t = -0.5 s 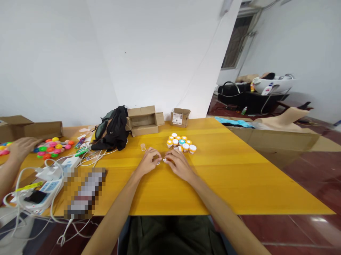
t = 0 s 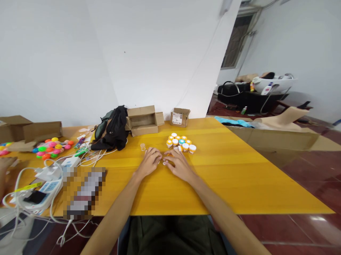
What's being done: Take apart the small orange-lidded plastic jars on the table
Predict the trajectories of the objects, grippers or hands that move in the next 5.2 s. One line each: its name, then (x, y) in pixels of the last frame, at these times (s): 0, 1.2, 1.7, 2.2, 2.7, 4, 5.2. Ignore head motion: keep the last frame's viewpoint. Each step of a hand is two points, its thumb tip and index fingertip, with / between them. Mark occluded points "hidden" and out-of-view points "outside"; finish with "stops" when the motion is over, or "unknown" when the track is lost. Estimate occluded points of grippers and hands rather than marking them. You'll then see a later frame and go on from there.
small white plastic parts: (164, 163) hidden hidden (161, 158) (161, 158) hidden (145, 147)
left hand: (160, 157)/(163, 161) (166, 165)/(173, 157) (170, 167)/(174, 163) (156, 155)/(160, 155) (154, 148)/(157, 147) (154, 150)/(155, 141) (143, 153)/(142, 150)
right hand: (165, 161)/(161, 161) (174, 151)/(171, 153) (174, 149)/(171, 152) (173, 150)/(171, 153) (172, 151)/(171, 154) stops

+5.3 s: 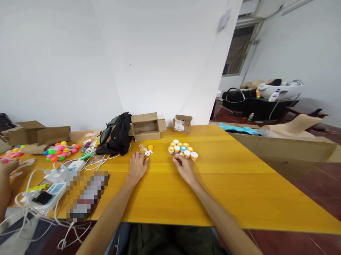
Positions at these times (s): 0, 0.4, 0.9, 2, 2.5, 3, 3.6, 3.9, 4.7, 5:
orange-lidded plastic jar: (171, 149) (171, 149) (171, 149) (171, 149) (171, 149) (171, 149) (171, 149) (171, 149) (168, 154) (168, 156)
left hand: (146, 159)/(145, 156) (147, 157)/(147, 153) (147, 156)/(147, 152) (145, 157)/(145, 152) (145, 157)/(145, 152) (145, 157)/(145, 151) (147, 158)/(149, 156) (147, 158)/(149, 155) (150, 159)/(152, 153) (154, 153)/(158, 149)
right hand: (173, 159)/(172, 162) (173, 160)/(172, 161) (173, 160)/(172, 162) (171, 249)/(158, 230) unknown

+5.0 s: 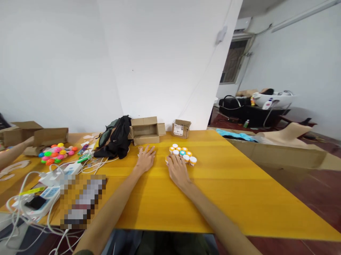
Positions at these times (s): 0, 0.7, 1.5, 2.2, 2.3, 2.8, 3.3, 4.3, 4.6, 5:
orange-lidded plastic jar: (167, 160) (166, 162) (161, 163) (162, 163) (161, 164) (160, 163) (161, 164) stops
bunch of small plastic jars: (183, 153) (183, 153) (188, 155) (201, 157) stops
left hand: (153, 157)/(158, 153) (158, 166)/(165, 158) (161, 168)/(164, 159) (162, 169)/(166, 161) (162, 169)/(165, 162) (165, 168)/(161, 161) (166, 168)/(163, 164) stops
right hand: (169, 163)/(166, 160) (167, 163)/(164, 161) (165, 152)/(168, 147) (182, 156)/(183, 153) (181, 156)/(183, 153) (162, 160)/(161, 163) (163, 164)/(163, 163) stops

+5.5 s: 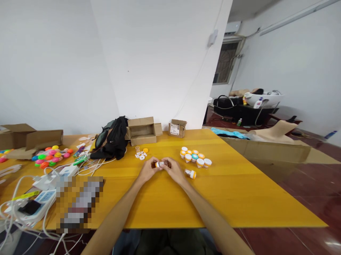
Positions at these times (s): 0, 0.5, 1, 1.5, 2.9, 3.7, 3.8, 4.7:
small white plastic insert: (161, 164) (159, 162) (157, 162) (158, 161) hidden hidden hidden (153, 160)
left hand: (163, 168)/(159, 164) (159, 167)/(157, 161) (159, 165)/(157, 161) (162, 165)/(160, 162) (160, 163)/(160, 167) (160, 162)/(160, 167) (159, 161)/(160, 166) (157, 162)/(155, 159)
right hand: (161, 165)/(160, 163) (167, 162)/(163, 158) (166, 162)/(163, 154) (161, 167)/(157, 162) (162, 168)/(157, 165) (162, 169)/(157, 165) (162, 169)/(157, 164) (158, 173)/(156, 168)

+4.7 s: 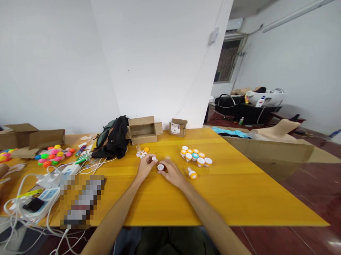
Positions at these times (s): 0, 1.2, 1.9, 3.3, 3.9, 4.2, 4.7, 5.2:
small white plastic insert: (154, 159) (161, 162) (162, 163) (162, 162) (166, 157) (164, 157) (162, 161) (162, 160)
left hand: (158, 161)/(156, 158) (164, 165)/(163, 161) (164, 165)/(164, 161) (164, 164)/(164, 161) stops
right hand: (159, 172)/(157, 167) (163, 160)/(165, 167) (164, 160)/(163, 166) (163, 159)/(165, 168) (167, 156)/(166, 165) (166, 157)/(165, 162) (163, 161)/(161, 164) (164, 159)/(163, 166)

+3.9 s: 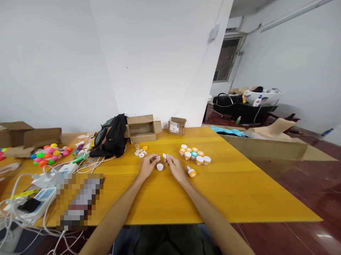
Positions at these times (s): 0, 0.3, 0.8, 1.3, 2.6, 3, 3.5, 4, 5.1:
left hand: (160, 159)/(161, 158) (160, 162)/(161, 159) (162, 159)/(161, 160) (162, 160)/(161, 158) (156, 161)/(161, 158) (157, 161)/(161, 158) (162, 168)/(162, 166) (163, 169)/(164, 166) (157, 158)/(156, 164)
right hand: (166, 155)/(165, 164) (165, 156)/(164, 161) (162, 159)/(159, 162) (163, 158)/(161, 164) (165, 162)/(162, 162) (168, 160)/(165, 160) (166, 159)/(163, 160) (162, 160)/(160, 164) (162, 166)/(160, 169)

